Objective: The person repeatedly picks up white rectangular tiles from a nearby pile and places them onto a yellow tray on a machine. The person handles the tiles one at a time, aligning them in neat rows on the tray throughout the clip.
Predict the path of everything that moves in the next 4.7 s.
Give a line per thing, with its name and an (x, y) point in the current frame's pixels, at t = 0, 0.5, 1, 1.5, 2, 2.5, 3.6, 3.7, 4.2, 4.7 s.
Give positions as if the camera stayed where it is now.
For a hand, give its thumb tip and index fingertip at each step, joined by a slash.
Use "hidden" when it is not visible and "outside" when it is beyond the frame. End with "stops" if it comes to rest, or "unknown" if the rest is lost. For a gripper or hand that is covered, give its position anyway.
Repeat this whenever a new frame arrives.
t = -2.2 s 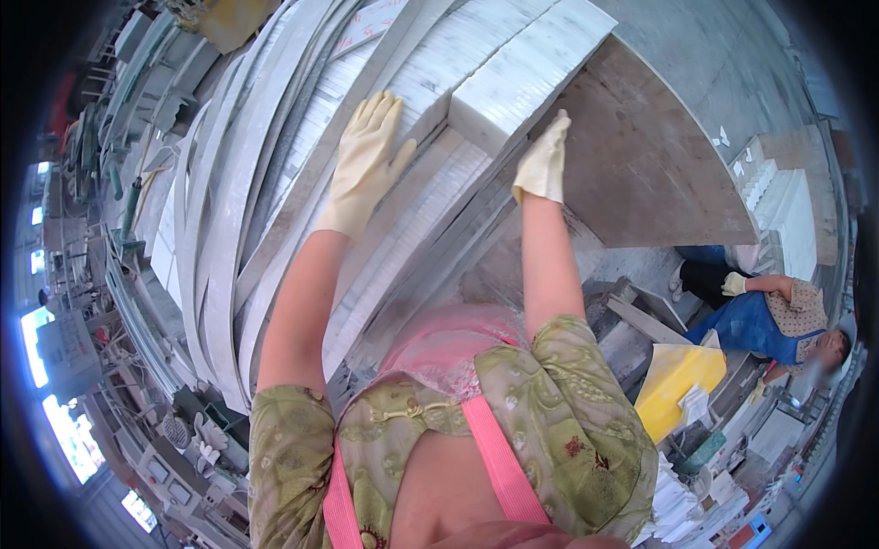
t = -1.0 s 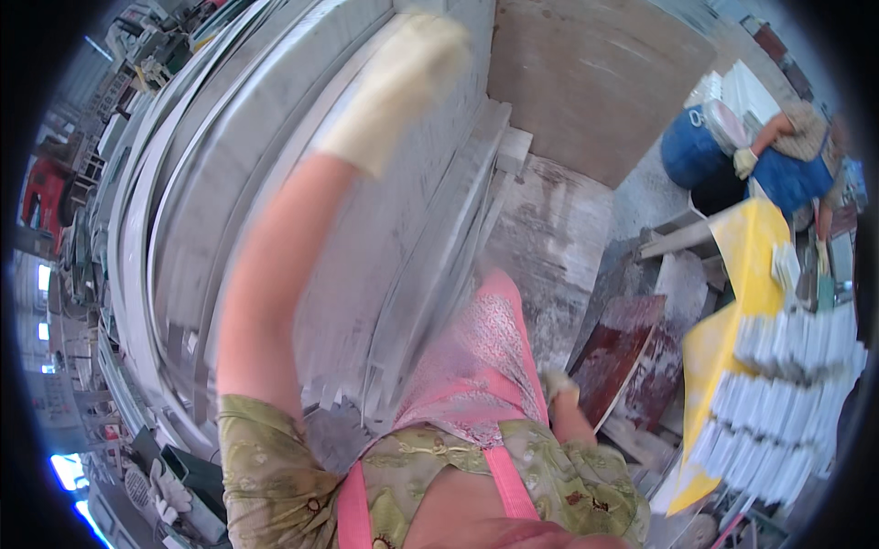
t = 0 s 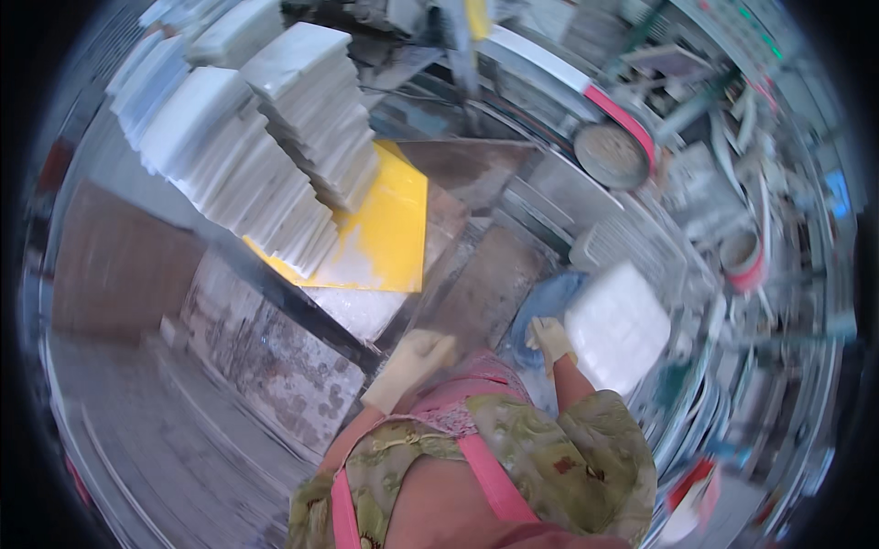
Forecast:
white marble tile stack: hidden hidden hidden (574, 88) (563, 76) (530, 62) (348, 271) (349, 266) (343, 299) (344, 274)
left hand: (451, 352)/(449, 360) (518, 233)/(514, 269) (528, 155)/(533, 174) (548, 125)/(552, 138) (528, 138)/(532, 147) (512, 147)/(515, 156) (355, 248)/(340, 269) (359, 251)/(338, 272) (350, 289)/(324, 317) (372, 254)/(339, 293)
right hand: (534, 321)/(530, 327) (548, 238)/(542, 247) (564, 136)/(560, 134) (603, 116)/(597, 87) (577, 92)/(571, 71) (553, 85)/(538, 62) (395, 280)/(375, 267) (425, 261)/(387, 248) (499, 46)/(501, 35) (486, 54)/(490, 41)

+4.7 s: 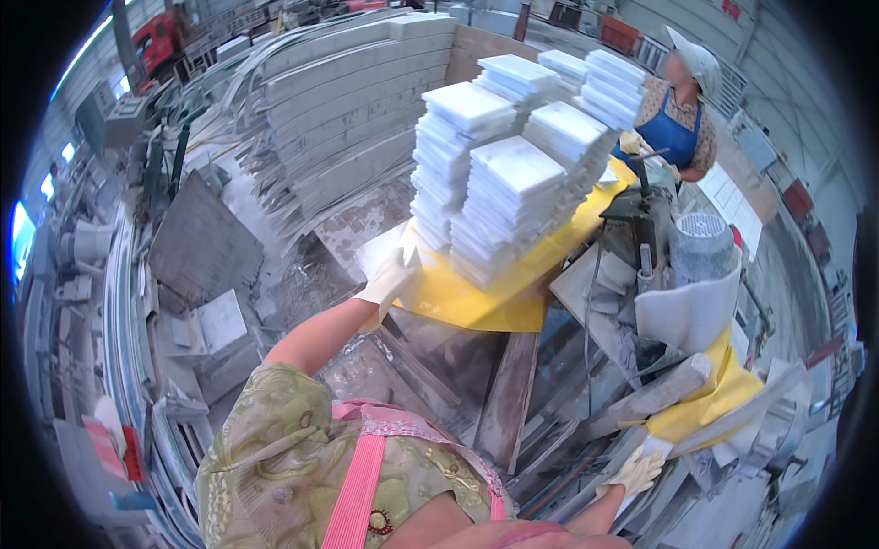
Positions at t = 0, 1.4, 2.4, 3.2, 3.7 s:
white marble tile stack: (408, 250) (422, 256) stops
left hand: (416, 272)/(399, 247) (430, 277)/(422, 256) (433, 279)/(431, 260) (433, 279)/(431, 266) (430, 285)/(428, 255)
right hand: (640, 447)/(658, 453) (560, 535)/(576, 529) (570, 488)/(590, 489) (575, 494)/(591, 503) (575, 520)/(585, 535)

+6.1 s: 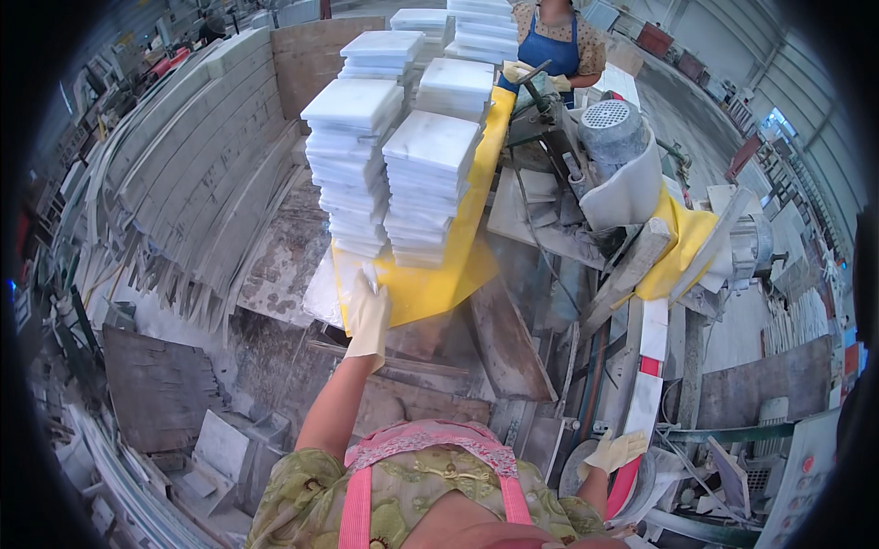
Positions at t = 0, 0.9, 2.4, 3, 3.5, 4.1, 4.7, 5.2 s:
white marble tiles: (643, 408) (643, 408) (643, 408) (639, 403) (652, 377) (395, 283) (379, 288) hidden
left hand: (382, 285)/(355, 269) (390, 282)/(369, 265) (381, 283)/(357, 266) (369, 269)/(351, 266) (379, 280)/(362, 276) (373, 280)/(359, 285) (396, 288)/(363, 284) (389, 278)/(360, 278)
right hand: (609, 434)/(644, 433) (607, 420)/(640, 408) (625, 428)/(648, 407) (625, 426)/(652, 395) (636, 383)/(641, 387) (383, 290)/(394, 287) (383, 325)/(393, 303) (633, 354)/(648, 349)

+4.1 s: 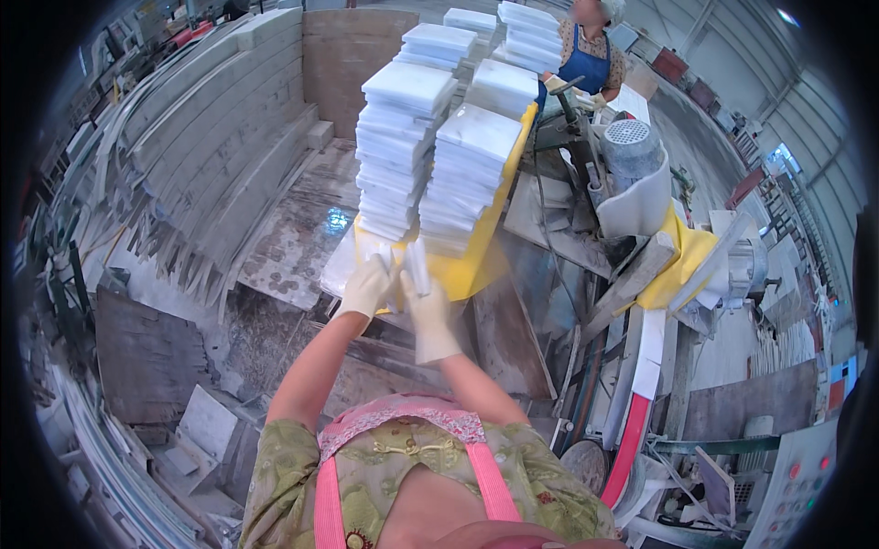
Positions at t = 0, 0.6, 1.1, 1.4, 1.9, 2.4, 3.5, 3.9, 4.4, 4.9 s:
white marble tiles: (418, 266) (400, 270) hidden hidden hidden hidden hidden hidden hidden hidden
left hand: (393, 263)/(376, 267) (416, 273)/(382, 266) (410, 262)/(379, 261) (401, 263)/(382, 259) (397, 259)/(385, 257) (397, 258)/(385, 256) (403, 245)/(389, 245) (404, 244)/(393, 243) (404, 256)/(389, 252) (399, 260)/(380, 254)
right hand: (404, 272)/(413, 272) (400, 307)/(411, 287) (630, 360)/(644, 357) (622, 369)/(647, 363) (619, 374)/(646, 366) (618, 379)/(644, 371) (560, 352)/(579, 324) (557, 354)/(572, 324) (617, 424)/(637, 402) (628, 419)/(643, 393)

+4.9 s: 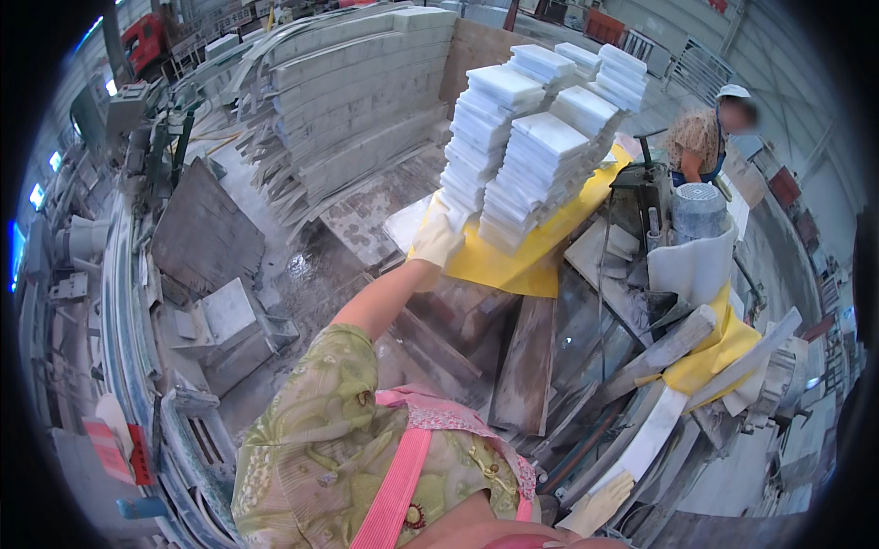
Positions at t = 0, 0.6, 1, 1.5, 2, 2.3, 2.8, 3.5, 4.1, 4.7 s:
white marble tile stack: (452, 220) (451, 215) (452, 217) (461, 237) (466, 243) (464, 248) (454, 240) (449, 228) (457, 237) (461, 242)
white marble tiles: (614, 483) (637, 453) (648, 445) (535, 306) (482, 258) (468, 260) hidden hidden hidden hidden
left hand: (457, 235)/(445, 227) (464, 229)/(441, 228) (468, 236)/(442, 231) (474, 249)/(454, 240) (473, 259)/(453, 247) (472, 263)/(450, 247) (472, 261)/(436, 222) (471, 244)/(440, 218) (474, 246)/(442, 223) (476, 251)/(443, 226)
right hand: (602, 494)/(629, 474) (609, 475)/(645, 449) (626, 462)/(645, 449) (550, 309)/(544, 311) (469, 255)/(469, 257) (450, 266)/(465, 261) (556, 341)/(570, 328) (630, 417)/(655, 420) (611, 438)/(645, 440) (606, 487)/(622, 498)

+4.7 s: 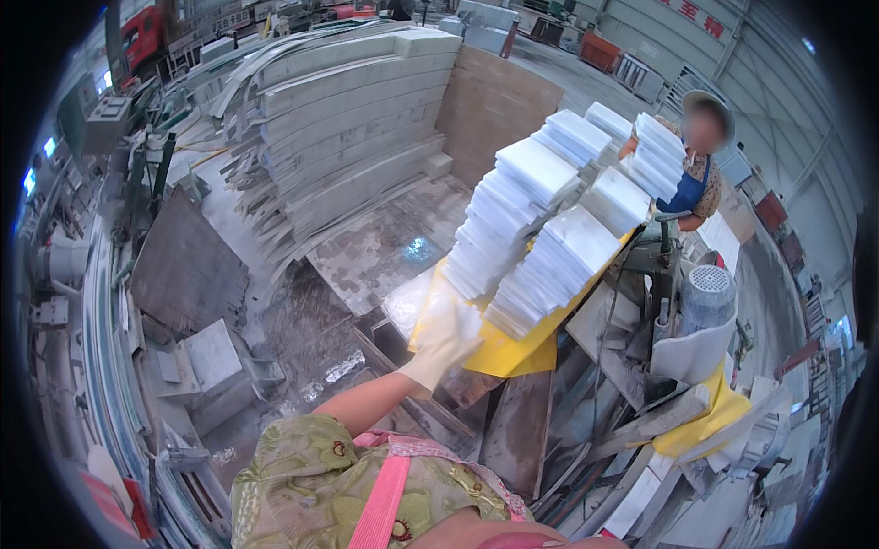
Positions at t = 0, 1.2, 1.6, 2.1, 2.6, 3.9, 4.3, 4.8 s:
white marble tile stack: (464, 321) (447, 314) (445, 307) (445, 308) (452, 311) (463, 318) stops
white marble tiles: hidden (615, 523) (614, 521) (634, 497) (645, 481) (482, 340) (475, 335) hidden
left hand: (481, 333)/(445, 300) (465, 332)/(432, 293) (460, 327)/(432, 287) (461, 328)/(432, 289) (468, 330)/(435, 292) (479, 330)/(444, 301) (483, 327)/(451, 306) (491, 341)/(459, 289)
right hand: (593, 534)/(608, 543) (585, 542)/(618, 529) (597, 531)/(625, 515) (609, 516)/(638, 499) (624, 501)/(646, 485) (462, 343)/(471, 332) (454, 352)/(477, 327) (443, 354)/(459, 330)

